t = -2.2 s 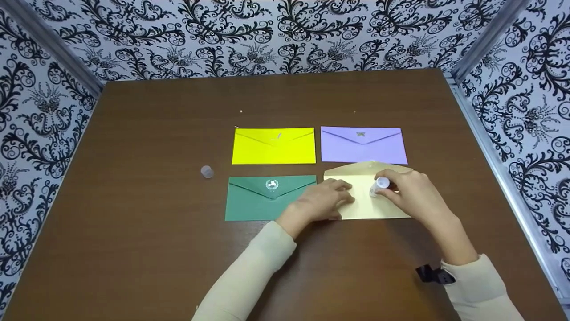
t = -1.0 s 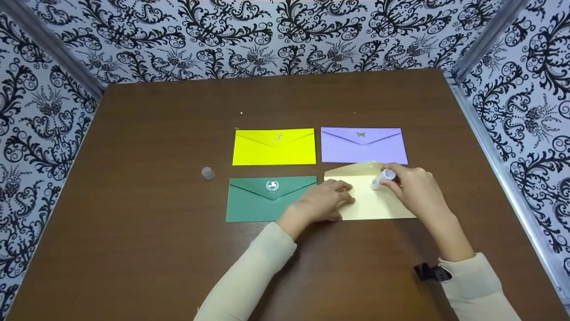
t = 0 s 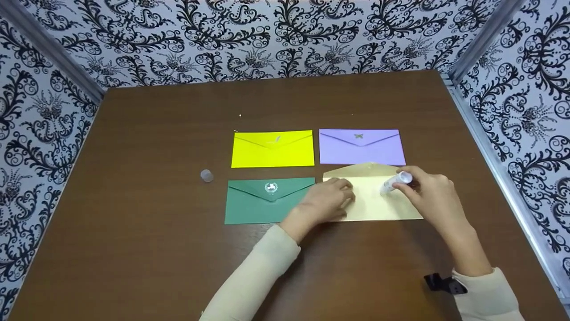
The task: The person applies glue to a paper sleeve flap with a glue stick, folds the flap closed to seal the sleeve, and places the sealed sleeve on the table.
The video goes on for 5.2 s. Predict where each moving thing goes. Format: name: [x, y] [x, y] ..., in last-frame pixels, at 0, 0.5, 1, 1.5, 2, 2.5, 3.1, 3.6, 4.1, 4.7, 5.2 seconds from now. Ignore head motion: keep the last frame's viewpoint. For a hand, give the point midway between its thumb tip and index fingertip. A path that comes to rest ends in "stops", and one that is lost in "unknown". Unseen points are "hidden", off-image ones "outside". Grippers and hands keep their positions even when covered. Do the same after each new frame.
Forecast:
white glue stick: [396, 182] [401, 178] [409, 174] [407, 175] [405, 175] [403, 175] [400, 175] [396, 175] [393, 173] [386, 168] [379, 168]
left hand: [351, 206] [358, 190] [361, 195] [365, 201] [370, 206] [374, 213] unknown
right hand: [399, 181] [404, 178] [413, 174] [411, 175] [410, 175] [408, 176] [404, 176] [402, 176] [400, 174] [394, 170] [386, 168]

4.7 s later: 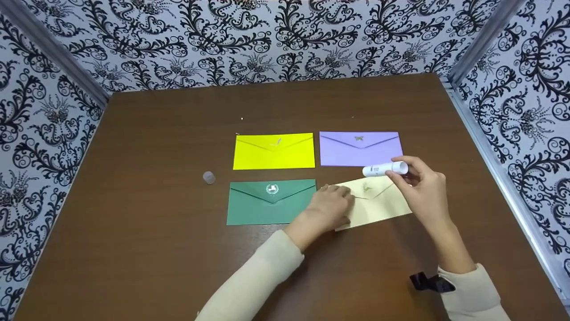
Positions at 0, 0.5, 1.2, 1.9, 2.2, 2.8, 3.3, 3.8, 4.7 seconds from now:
white glue stick: [385, 169] [378, 169] [367, 167] [336, 172] [323, 177] [318, 180] stops
left hand: [353, 213] [346, 211] [342, 203] [335, 175] [322, 175] [317, 177] stops
right hand: [393, 171] [385, 169] [376, 169] [349, 179] [340, 181] [336, 185] stops

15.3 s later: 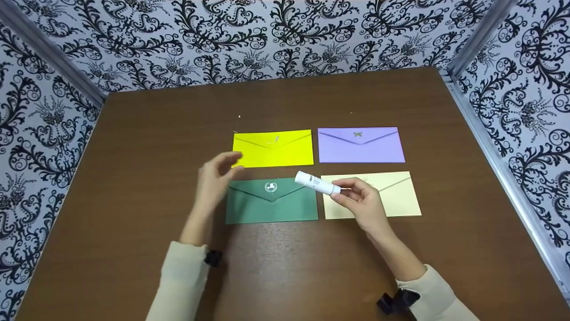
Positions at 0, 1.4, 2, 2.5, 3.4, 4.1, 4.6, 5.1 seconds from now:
white glue stick: [318, 184] [320, 185] [319, 184] [317, 184] [316, 187] [315, 191] [313, 195] [333, 182]
translucent glue stick cap: hidden [207, 175] [232, 162] [266, 166] [293, 180] [298, 184] [296, 188] [324, 173]
left hand: [244, 163] [209, 175] [232, 162] [266, 167] [291, 180] [295, 184] [294, 189] [305, 191]
right hand: [335, 192] [338, 193] [337, 193] [334, 192] [333, 195] [330, 199] [326, 201] [340, 189]

